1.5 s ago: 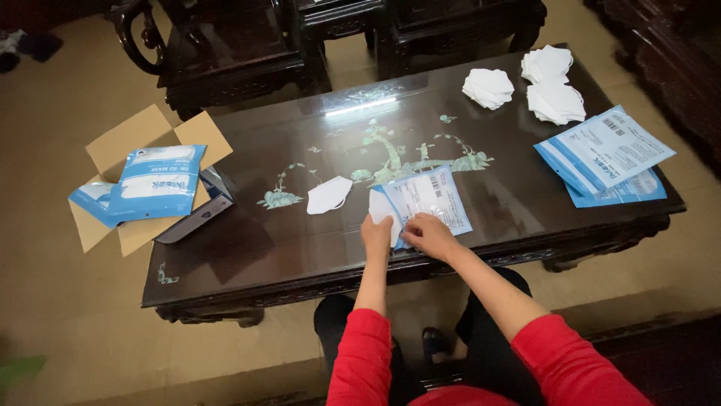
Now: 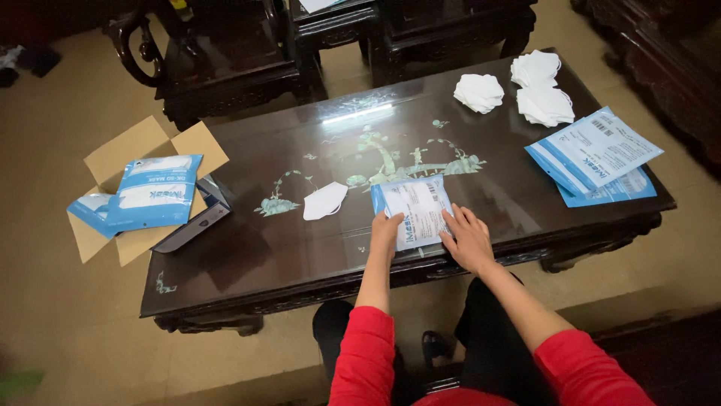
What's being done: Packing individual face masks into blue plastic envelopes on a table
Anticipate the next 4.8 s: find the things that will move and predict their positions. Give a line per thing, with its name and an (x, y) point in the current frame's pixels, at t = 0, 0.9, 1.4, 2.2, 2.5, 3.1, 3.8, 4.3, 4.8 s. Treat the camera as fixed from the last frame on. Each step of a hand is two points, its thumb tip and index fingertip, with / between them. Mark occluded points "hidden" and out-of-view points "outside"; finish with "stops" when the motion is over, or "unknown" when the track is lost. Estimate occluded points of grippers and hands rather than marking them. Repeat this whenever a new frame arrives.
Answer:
white face mask: (324, 201) (324, 201) (324, 201) (324, 201) (324, 201) (327, 206) (349, 227) (403, 242) (423, 262)
left hand: (406, 213)/(393, 211) (409, 219)/(396, 216) (403, 225)/(373, 200) (420, 240)/(420, 217) (403, 227)/(410, 213) (329, 219)/(331, 220) (334, 239)/(323, 229) (374, 254)/(360, 238) (410, 258)/(405, 248)
right hand: (440, 234)/(443, 213) (440, 235)/(442, 214) (439, 237)/(437, 216) (427, 236)/(423, 216) (425, 234)/(422, 212) (428, 236)/(424, 214) (429, 238)/(424, 214) (434, 260)/(410, 262) (433, 255)/(437, 238)

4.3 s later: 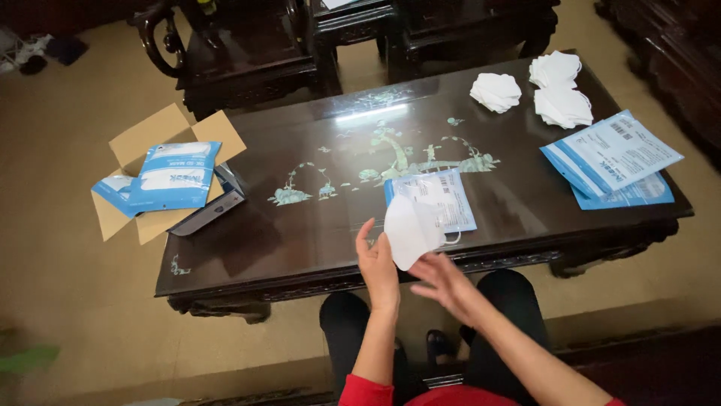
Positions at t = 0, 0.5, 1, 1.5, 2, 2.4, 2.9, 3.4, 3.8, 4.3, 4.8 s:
white face mask: (411, 231) (430, 251) (422, 250) (428, 252) (406, 236) (377, 232) (378, 223) (388, 214) (387, 214) (387, 209) (390, 204)
left hand: (383, 241)/(369, 226) (418, 248)/(413, 238) (402, 238)/(399, 231) (431, 247)/(429, 233) (409, 238)/(404, 231) (380, 230)/(376, 227) (382, 220)/(375, 215) (392, 212)/(381, 209) (389, 213)/(381, 208) (402, 214)/(385, 212) (408, 212)/(392, 213)
right hand: (442, 249)/(417, 252) (440, 245)/(445, 229) (444, 255)/(433, 245) (440, 246)/(432, 225) (435, 216)/(434, 198) (395, 225)/(402, 208) (405, 222)/(409, 224) (406, 222)/(410, 224) (404, 223)/(409, 223) (404, 224)/(409, 224) (409, 231)/(408, 227)

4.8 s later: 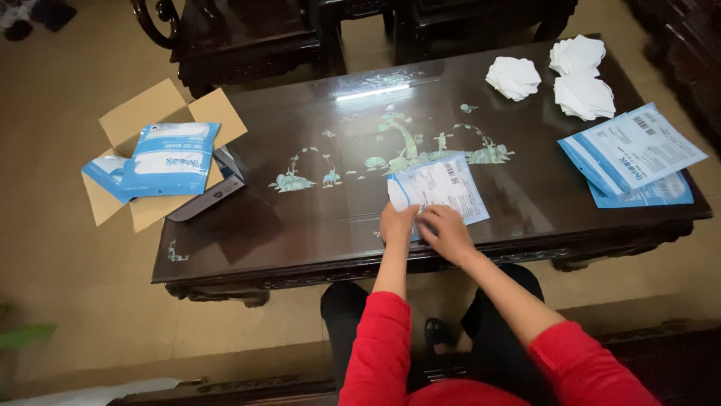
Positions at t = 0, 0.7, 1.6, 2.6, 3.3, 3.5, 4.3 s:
blue plastic mask envelope: (438, 195) (437, 199) (436, 201) (437, 207) (450, 222) (444, 235) (141, 157)
left hand: (418, 205)/(400, 204) (413, 205)/(401, 197) (416, 207)/(399, 201) (417, 214)/(404, 211) (403, 221)/(394, 206) (356, 203)/(393, 214) (161, 168)/(145, 171)
right hand: (419, 226)/(418, 222) (455, 210)/(474, 186) (453, 221)/(473, 188) (456, 222)/(475, 186) (465, 221)/(471, 204) (460, 224)/(462, 208) (456, 243)/(446, 228)

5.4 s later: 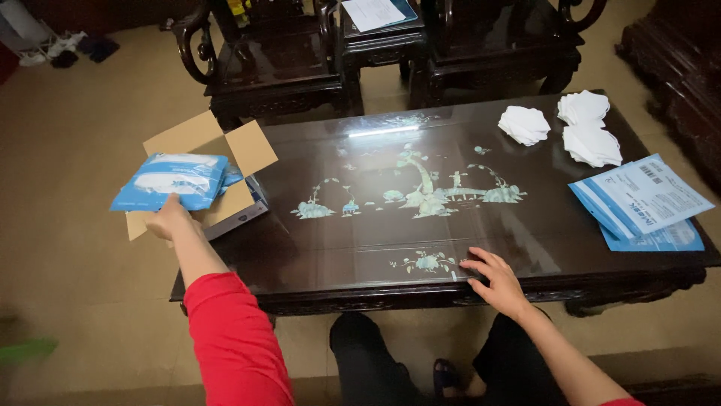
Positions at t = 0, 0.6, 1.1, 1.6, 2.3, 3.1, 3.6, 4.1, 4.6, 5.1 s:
blue plastic mask envelope: (171, 183) (202, 166) (220, 156) stops
stack of white face masks: (524, 124) (524, 124) (524, 124) (559, 158) (546, 179) (436, 213) (389, 216) (379, 215) (382, 218) (379, 223)
blue plastic mask envelope: (648, 195) (648, 195) (648, 195) (648, 195) (648, 195) (648, 195) (665, 185) (677, 182) (547, 214) (497, 225)
left hand: (178, 191)/(161, 201) (218, 187)/(208, 180) (374, 245)/(369, 230) (407, 293)/(401, 281) (397, 320)/(392, 314) (455, 233)/(455, 219) (400, 241)/(411, 230) (386, 239)/(399, 232) (416, 227)/(417, 216) (461, 254)/(462, 237)
right hand: (469, 280)/(459, 264) (469, 283)/(460, 266) (492, 264)/(487, 248) (556, 196)/(559, 172) (538, 207)/(540, 182) (467, 236)/(460, 217) (626, 226)/(624, 213) (669, 204)/(663, 208) (511, 225)/(514, 228) (477, 264)/(474, 247)

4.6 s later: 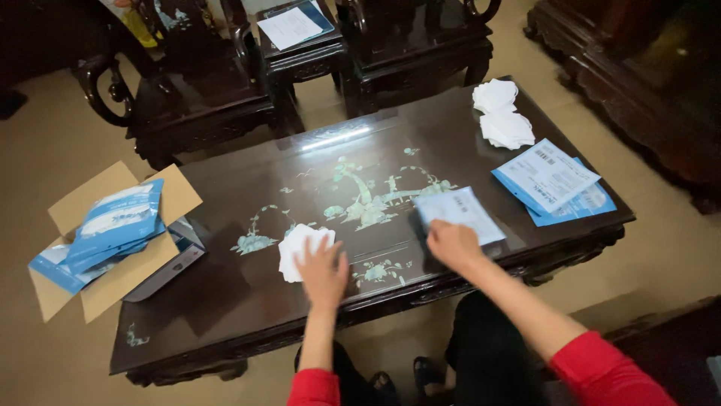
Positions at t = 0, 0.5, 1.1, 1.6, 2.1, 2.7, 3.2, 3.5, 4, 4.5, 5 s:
blue plastic mask envelope: (460, 219) (418, 237) (415, 239) (415, 239) (415, 239) (413, 240) (415, 239) (414, 241) (413, 240) (414, 240) (409, 243)
white face mask: hidden hidden (308, 246) (318, 237) (377, 264) (352, 261) (374, 253) (365, 252) (356, 264) (372, 258) (377, 251)
left hand: (342, 254)/(341, 243) (393, 270)/(391, 253) (311, 259)/(290, 256) (307, 244)/(298, 239) (373, 260)/(370, 239) (353, 251)/(348, 248) (378, 247)/(371, 247) (370, 249)/(363, 248) (359, 256)/(353, 256) (373, 255)/(367, 253) (377, 251)/(372, 253)
right hand: (433, 234)/(437, 235) (407, 279)/(403, 262) (406, 281)/(399, 262) (404, 281)/(399, 263) (385, 254)/(381, 244) (389, 259)/(397, 247) (389, 261)/(401, 265) (385, 268)/(400, 266) (392, 264)/(401, 264) (399, 259)/(405, 263) (393, 268)/(401, 270)

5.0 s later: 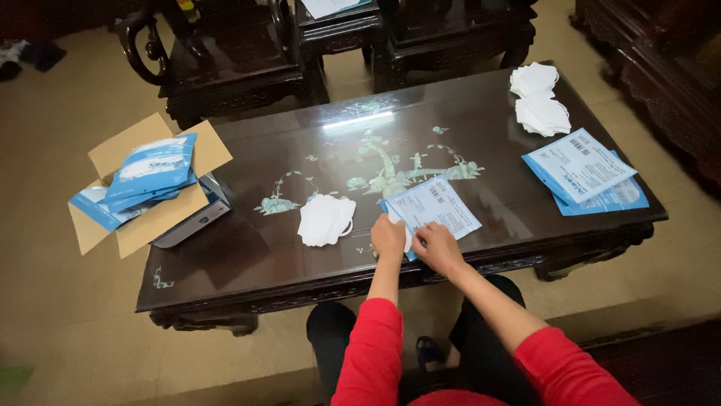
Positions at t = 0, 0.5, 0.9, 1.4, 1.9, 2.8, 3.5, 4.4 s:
blue plastic mask envelope: (431, 215) (425, 216) (428, 219) (420, 218) (415, 219) (423, 219) stops
left hand: (397, 222)/(392, 224) (409, 226)/(394, 222) (423, 218)/(410, 210) (405, 228)/(397, 219) (409, 226)/(393, 213) (335, 220)/(320, 204) (318, 231)/(304, 221) (304, 228)/(288, 223)
right hand: (413, 239)/(420, 242) (448, 224)/(448, 214) (464, 222)/(469, 202) (458, 222)/(459, 202) (441, 231)/(436, 213) (425, 254)/(419, 238) (427, 255)/(422, 239) (431, 256)/(426, 240)

